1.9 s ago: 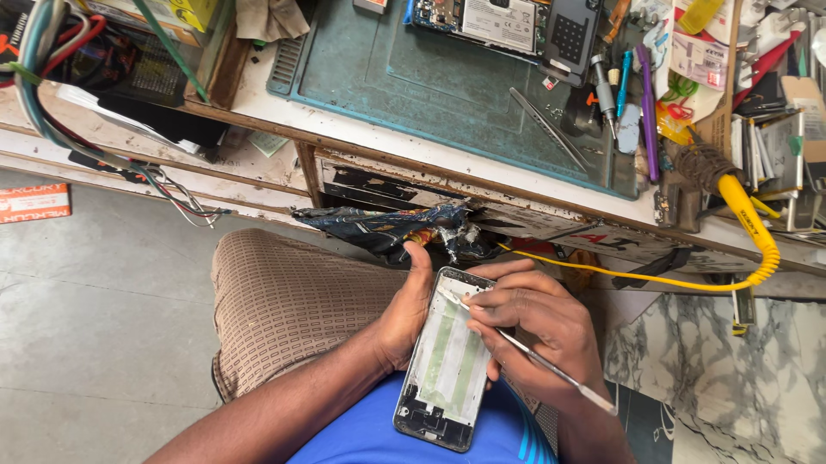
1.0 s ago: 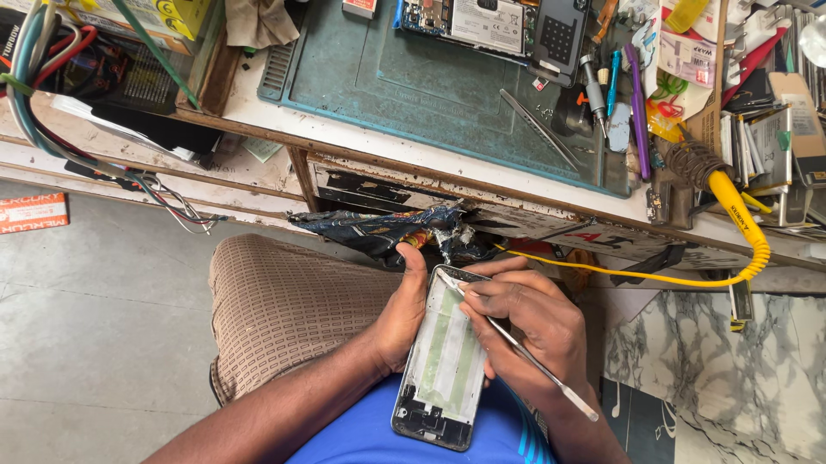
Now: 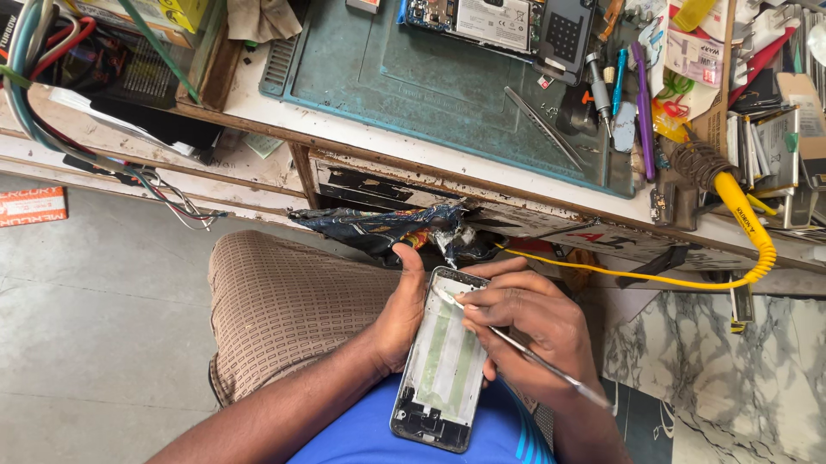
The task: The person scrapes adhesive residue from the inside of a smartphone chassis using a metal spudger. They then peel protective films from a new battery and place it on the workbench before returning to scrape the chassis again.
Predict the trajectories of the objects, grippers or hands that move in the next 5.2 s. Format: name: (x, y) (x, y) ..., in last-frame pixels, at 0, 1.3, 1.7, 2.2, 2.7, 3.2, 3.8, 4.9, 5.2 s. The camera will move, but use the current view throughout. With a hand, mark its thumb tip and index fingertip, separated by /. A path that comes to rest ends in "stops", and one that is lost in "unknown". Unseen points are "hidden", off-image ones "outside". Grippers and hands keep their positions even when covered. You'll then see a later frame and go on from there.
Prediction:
smartphone chassis: (440, 360) (528, 457) outside outside outside outside outside (561, 446) (563, 445)
metal spudger: (524, 349) outside outside outside outside outside outside outside outside
left hand: (392, 240)/(518, 265) (489, 371)/(568, 376) (594, 462)/(661, 452) (599, 424)/(658, 443) (583, 415)/(642, 454) (582, 394)/(640, 427) (606, 402)/(671, 437) (544, 376)/(598, 400) (536, 371)/(600, 401)
right hand: (469, 324)/(471, 311) outside/(653, 442) outside outside outside outside outside outside outside

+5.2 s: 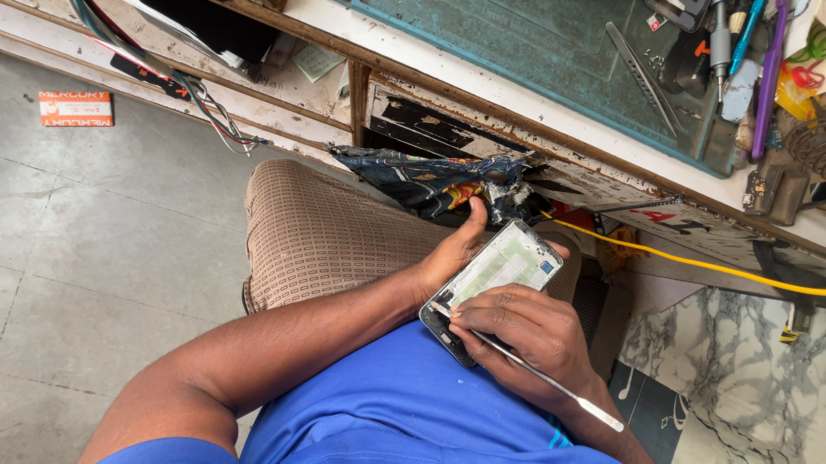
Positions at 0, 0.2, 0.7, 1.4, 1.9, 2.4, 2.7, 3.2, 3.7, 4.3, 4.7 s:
smartphone chassis: (492, 293) (493, 293) (488, 295) (492, 292) (496, 292) (501, 293) (507, 293) (513, 292) (505, 294) (482, 285) (483, 283)
metal spudger: (528, 367) (533, 360) (571, 331) (547, 352) (557, 351) (572, 354) (575, 356) (573, 361) (561, 370) (535, 350) (539, 343)
left hand: (476, 195)/(554, 249) (470, 194)/(553, 251) (464, 187)/(555, 262) (459, 185)/(552, 253) (464, 180)/(570, 251) (469, 176)/(580, 246) (476, 176)/(586, 246) (486, 179)/(582, 246) (481, 181)/(578, 246) (449, 173)/(555, 244) (446, 169)/(556, 241)
right hand: (455, 330)/(462, 318) (462, 325)/(469, 312) (503, 289)/(508, 275) (469, 312)/(475, 297) (483, 305)/(489, 290) (495, 315)/(500, 299) (496, 314)/(501, 300) (491, 323)/(495, 310) (476, 325)/(479, 312) (463, 297)/(467, 281) (464, 292)/(471, 274)

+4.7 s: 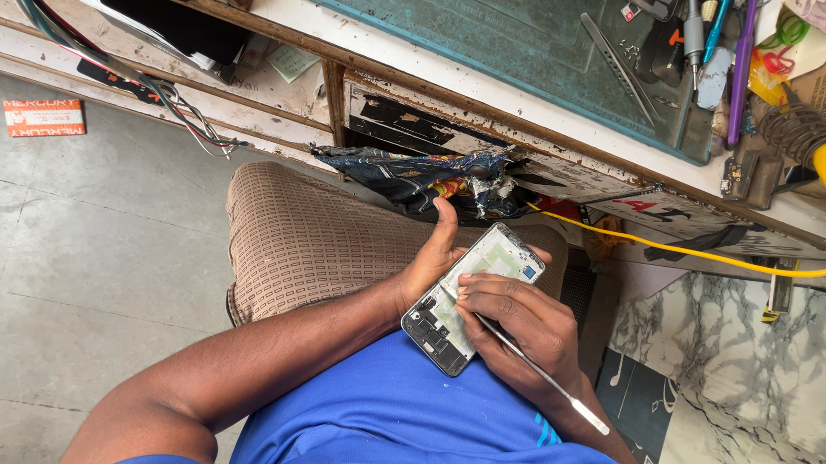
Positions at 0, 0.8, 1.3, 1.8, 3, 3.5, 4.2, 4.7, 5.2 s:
smartphone chassis: (472, 299) (457, 292) (477, 283) (495, 280) (491, 277) (488, 279) (489, 280) (481, 276) (477, 270)
metal spudger: (524, 358) (513, 338) (545, 336) (576, 337) (568, 332) (561, 333) (564, 333) (554, 319) (546, 302)
left hand: (433, 196)/(536, 256) (420, 182)/(527, 247) (435, 167)/(551, 237) (454, 160)/(571, 232) (450, 159)/(565, 231) (451, 166)/(562, 233) (451, 166)/(560, 235) (442, 164)/(554, 231) (440, 156)/(551, 220)
right hand: (456, 315)/(462, 299) (448, 293)/(450, 278) (471, 291)/(474, 275) (491, 290)/(497, 273) (488, 282)/(493, 268) (486, 284)/(492, 271) (491, 280)/(498, 261) (490, 264)/(496, 247) (489, 246)/(496, 226)

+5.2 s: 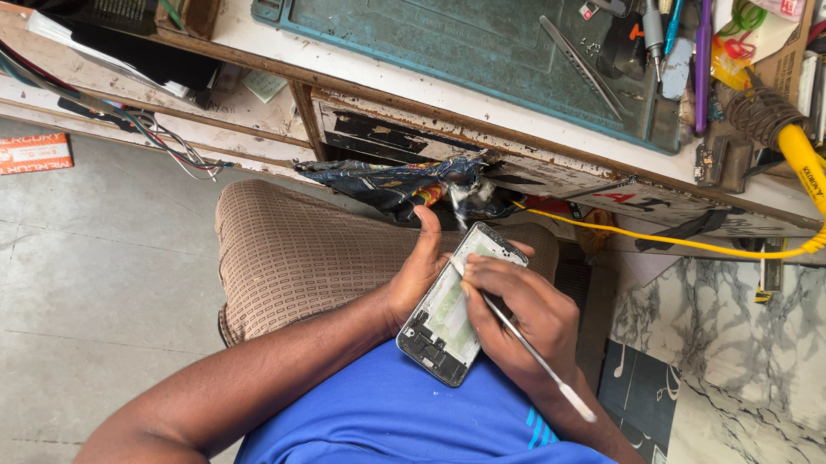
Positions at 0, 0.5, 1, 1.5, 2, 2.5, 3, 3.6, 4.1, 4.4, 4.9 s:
smartphone chassis: (462, 304) (454, 306) (453, 302) (464, 307) (473, 304) (480, 296) (474, 301) (532, 272) (499, 264) (484, 263) (494, 269)
metal spudger: (521, 338) (544, 339) (536, 332) (546, 333) (574, 318) (504, 410) (530, 372) (638, 292) (609, 301) (598, 306) (604, 307)
left hand: (417, 205)/(525, 250) (420, 205)/(520, 270) (424, 199)/(527, 253) (436, 212)/(517, 268) (445, 205)/(533, 273) (435, 196)/(550, 243) (431, 197)/(536, 243) (400, 189)/(509, 256) (417, 213)/(459, 224) (416, 218)/(450, 221) (437, 227)/(461, 212)
right hand: (467, 289)/(471, 272) (477, 292)/(482, 279) (470, 293)/(474, 282) (483, 290)/(488, 278) (521, 267)/(532, 255) (461, 428)/(424, 382) (466, 349)/(460, 316) (593, 265)/(588, 243) (603, 263)/(569, 245) (577, 265)/(553, 245) (586, 277)/(564, 254)

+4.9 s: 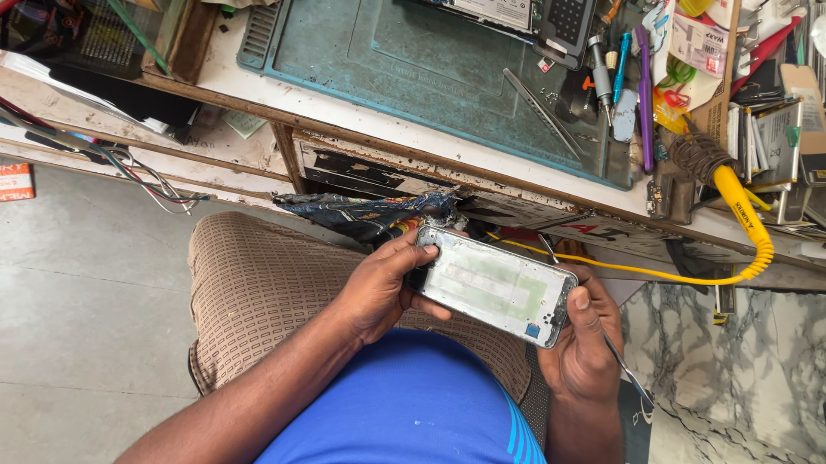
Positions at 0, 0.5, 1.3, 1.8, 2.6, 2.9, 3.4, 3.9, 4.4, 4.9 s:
smartphone chassis: (490, 286) (493, 279) (421, 263) (395, 153) (397, 171) stops
metal spudger: (598, 322) (604, 317) (535, 319) (811, 272) outside outside (559, 380) (575, 362) (577, 368) (566, 399)
gold-backed phone display panel: (807, 116) (807, 116) (807, 116) (807, 116) outside outside (492, 290) (474, 302) (476, 314) (467, 333)
left hand: (431, 247)/(454, 232) (431, 246)/(457, 233) (409, 275)/(409, 238) (380, 167)/(363, 199) (360, 165)/(367, 191) (381, 175)/(381, 195) (458, 269)/(462, 262) (444, 279)/(450, 270) (445, 288)/(451, 278) (438, 290)/(448, 277)
right hand: (579, 293)/(556, 272) (579, 281)/(564, 260) (500, 287)/(498, 258) (803, 217)/outside (808, 215)/outside (795, 280)/outside (495, 348)/(538, 354) (532, 329)/(547, 319) (542, 334)/(546, 323) (541, 387)/(529, 366)

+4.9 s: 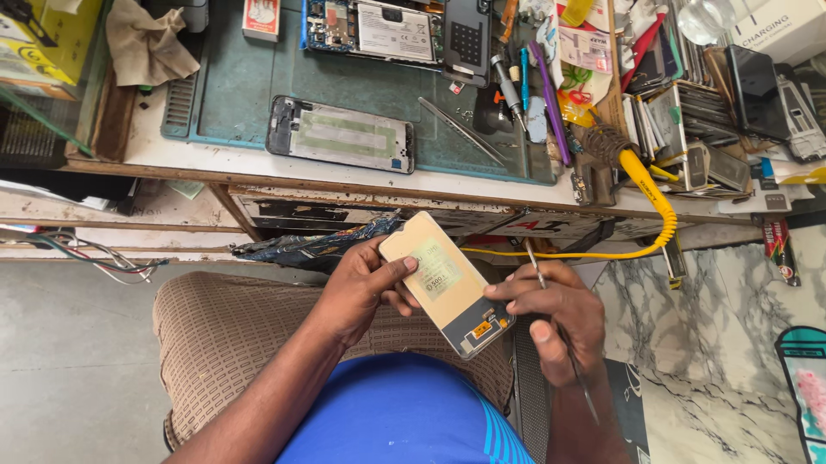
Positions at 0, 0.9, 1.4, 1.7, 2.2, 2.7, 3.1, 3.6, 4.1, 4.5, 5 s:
metal spudger: (561, 331) (541, 305) (528, 286) (536, 287) (539, 287) (555, 290) (531, 313) (557, 322) (543, 324) (802, 313) outside
gold-backed phone display panel: (447, 285) (463, 310) (458, 313) (458, 300) (460, 294) (454, 291) (447, 285) (444, 283) (439, 287) (428, 294) (439, 295)
left hand: (413, 259)/(422, 248) (435, 280)/(440, 275) (432, 280)/(437, 283) (401, 240)/(427, 265) (427, 265)/(438, 267) (435, 274)/(444, 276) (428, 269)/(438, 272) (424, 265)/(436, 269) (418, 272)/(430, 271) (416, 278)/(425, 276) (429, 277)/(438, 273)
right hand: (533, 323)/(518, 310) (510, 302)/(495, 288) (474, 268)/(489, 263) (487, 268)/(511, 272) (494, 266)/(515, 272) (508, 270)/(528, 270) (479, 312)/(504, 307) (530, 312)/(535, 290) (514, 324)/(511, 312) outside/(807, 279) outside

